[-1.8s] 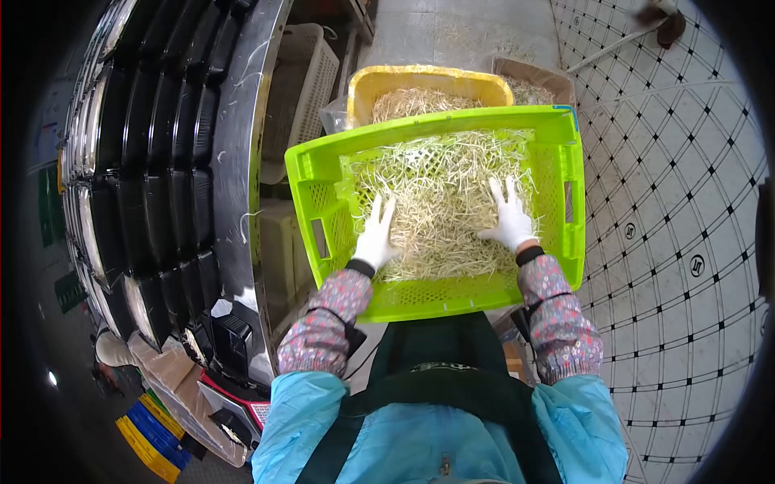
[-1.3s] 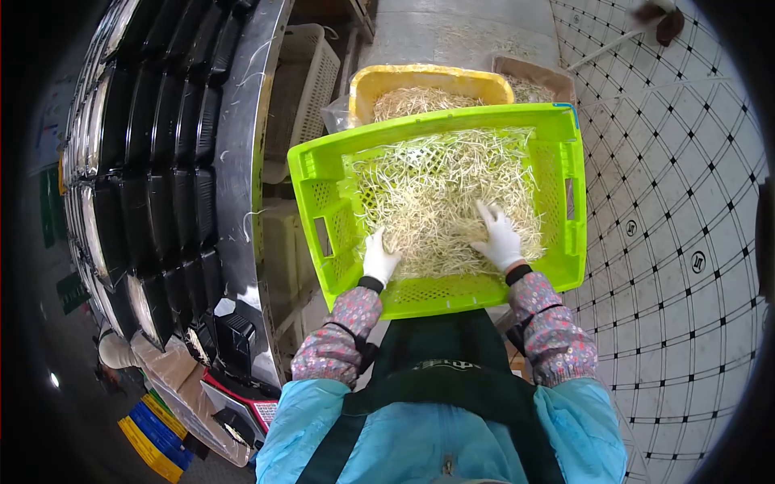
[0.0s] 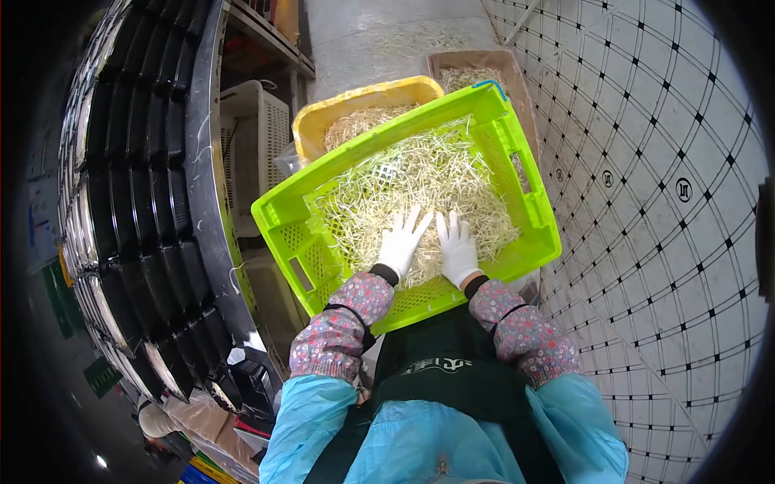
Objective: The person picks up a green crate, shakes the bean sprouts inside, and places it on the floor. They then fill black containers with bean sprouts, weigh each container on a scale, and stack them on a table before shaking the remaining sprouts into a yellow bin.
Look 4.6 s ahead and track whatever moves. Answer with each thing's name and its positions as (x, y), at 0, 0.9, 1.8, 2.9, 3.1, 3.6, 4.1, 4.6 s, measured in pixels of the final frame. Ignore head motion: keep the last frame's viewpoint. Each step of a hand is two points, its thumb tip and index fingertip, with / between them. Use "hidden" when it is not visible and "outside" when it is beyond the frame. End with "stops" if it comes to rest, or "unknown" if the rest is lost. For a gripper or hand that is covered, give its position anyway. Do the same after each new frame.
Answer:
black plastic tray: (251, 385) (251, 385) (251, 385) (295, 395) (282, 408) (259, 406) (263, 391) (268, 394)
handful of bean sprouts: hidden (423, 228) (430, 210) (296, 389) (283, 387) (263, 389) (267, 381) (271, 390)
left hand: (406, 244)/(427, 213) (407, 254)/(400, 230) (344, 338)/(346, 323) (296, 424)/(275, 415) (295, 439)/(277, 429) (272, 425)/(266, 423) (267, 416)/(257, 411) (286, 418)/(278, 419)
right hand: (445, 251)/(443, 215) (426, 240)/(446, 193) (426, 242)/(428, 223) (314, 444)/(288, 433) (289, 426)/(266, 426) (242, 420)/(223, 412) (269, 411)/(251, 402) (249, 419)/(236, 418)

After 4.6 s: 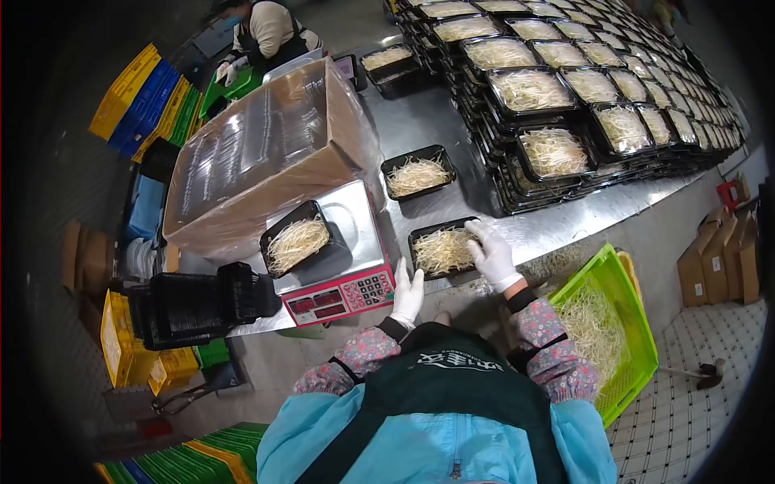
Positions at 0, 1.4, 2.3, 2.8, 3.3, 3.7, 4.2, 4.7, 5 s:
green plastic crate: (593, 333) (593, 333) (593, 333) (579, 343) (601, 357) (606, 349) (604, 349) (611, 348) (595, 358)
black plastic tray: (446, 248) (415, 170) stops
black plastic tray: hidden (229, 296) (465, 235) stops
handful of bean sprouts: (444, 249) (415, 164) (415, 164) (415, 164) hidden hidden hidden hidden hidden
left hand: (418, 272)/(400, 256) (237, 273)/(226, 272) (457, 264)/(464, 254) (557, 301)/(547, 276) (614, 306)/(607, 306) (607, 301)/(601, 302) (618, 298)/(612, 300) (630, 298)/(623, 300) (602, 300)/(596, 302)
right hand: (471, 243)/(470, 224) (511, 280)/(508, 269) (544, 336)/(545, 325) (592, 423)/(601, 429) (637, 425)/(627, 428) (643, 423)/(633, 429) (637, 422)/(626, 427) (643, 421)/(633, 426) (628, 431)/(619, 434)

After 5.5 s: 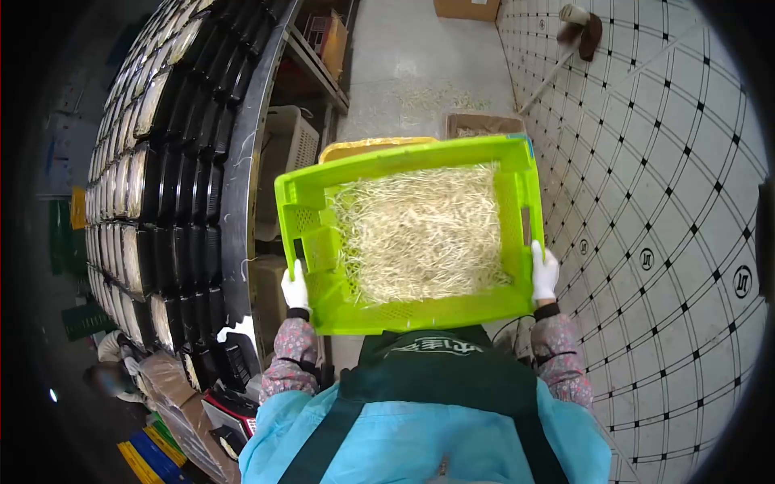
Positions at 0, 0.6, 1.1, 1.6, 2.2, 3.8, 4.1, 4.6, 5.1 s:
green plastic crate: (412, 235) (454, 221) (462, 226) (446, 220) (396, 224) (425, 217) (465, 209) (447, 213) (421, 207)
left hand: (298, 261)/(303, 264) (350, 242)/(347, 243) (360, 257)/(357, 257) (346, 263)/(343, 262) (301, 270)/(302, 274) (316, 238)/(326, 241) (356, 240)/(353, 232) (322, 250)/(332, 249) (277, 255)/(306, 246)
right hand: (536, 245)/(533, 253) (581, 212)/(575, 227) (604, 198)/(594, 215) (593, 183)/(584, 204) (543, 197)/(537, 219) (574, 193)/(567, 215) (620, 186)/(598, 200) (607, 199)/(593, 218) (593, 213)/(573, 226)

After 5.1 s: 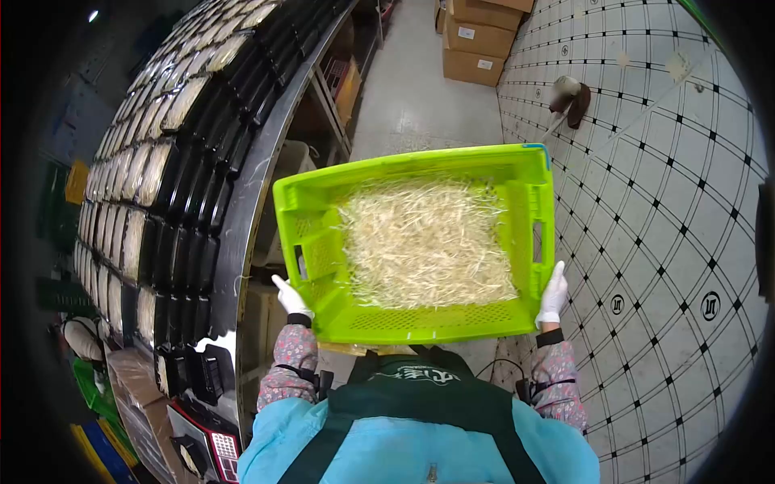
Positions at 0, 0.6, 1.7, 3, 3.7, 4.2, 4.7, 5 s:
green plastic crate: (418, 244) (441, 248) (402, 259) (394, 258) (411, 261) (375, 280) stops
left hand: (275, 275)/(303, 272) (311, 253)/(326, 256) (258, 274)/(283, 275) (269, 259)/(287, 266) (280, 282)/(300, 281) (302, 315)/(280, 302) (363, 323)/(354, 324) (367, 321)/(371, 325)
right hand: (565, 261)/(547, 274) (576, 250)/(554, 261) (538, 274)/(520, 285) (528, 261)/(516, 276) (553, 262)/(534, 276) (474, 276)/(487, 263) (399, 315)/(417, 294) (391, 317)/(409, 305)

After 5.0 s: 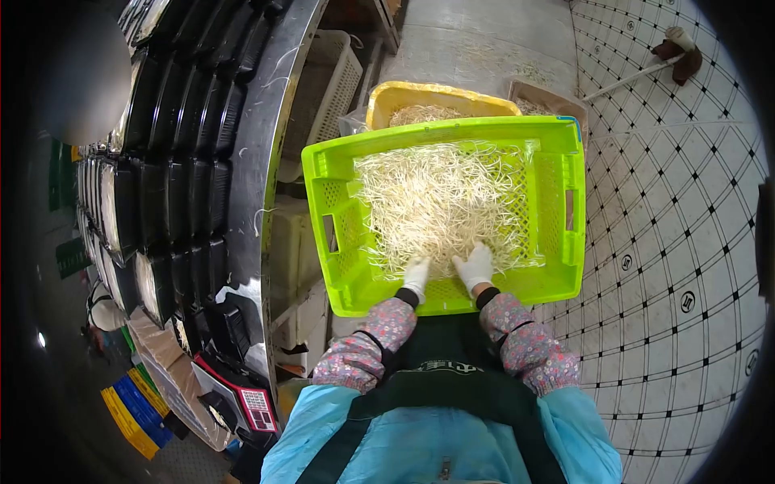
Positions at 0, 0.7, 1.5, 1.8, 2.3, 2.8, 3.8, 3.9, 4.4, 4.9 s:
handful of bean sprouts: hidden hidden hidden hidden (438, 221) (444, 217) (453, 219) (453, 215) (423, 214) (442, 231)
left hand: (424, 256)/(428, 261) (435, 259)/(435, 257) (414, 237)/(419, 229) (407, 259)/(402, 212) (407, 234)/(413, 212) (410, 247)/(421, 216) (371, 284)/(378, 269) (367, 299)/(373, 282) (363, 356)/(361, 341) (350, 396)/(344, 381)
right hand: (456, 258)/(479, 243) (443, 263)/(459, 250) (413, 215)/(418, 192) (451, 239)/(464, 190) (470, 230)/(464, 202) (460, 231)/(477, 196) (443, 237)/(457, 211) (442, 236)/(451, 209) (426, 233)/(432, 201) (444, 248)/(438, 225)

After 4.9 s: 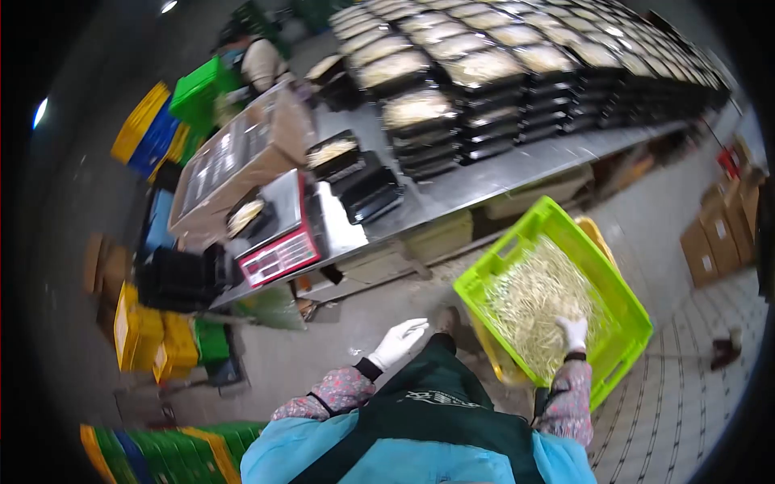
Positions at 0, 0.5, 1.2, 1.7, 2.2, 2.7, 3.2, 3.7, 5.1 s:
black plastic tray: (368, 194) (368, 194) (362, 204) (363, 207) (361, 205) (356, 201) (356, 201) (358, 204) (345, 200)
handful of bean sprouts: (564, 310) (519, 220) (356, 193) (360, 198) (359, 197) (349, 194) (349, 196) (351, 200) (336, 194)
left hand: (422, 332)/(426, 320) (351, 228)/(335, 219) (341, 202)/(332, 188) (354, 208)/(351, 189) (353, 208)/(350, 188) (338, 204)/(329, 185) (338, 207)/(339, 191) (338, 209)/(338, 191) (320, 207)/(316, 189)
right hand: (557, 318)/(565, 305) (509, 240)/(515, 212) (347, 213)/(343, 200) (380, 195)/(376, 182) (400, 178)/(403, 179) (419, 207)/(426, 200) (349, 195)/(355, 194) (352, 192)/(352, 184) (349, 185)/(351, 182)

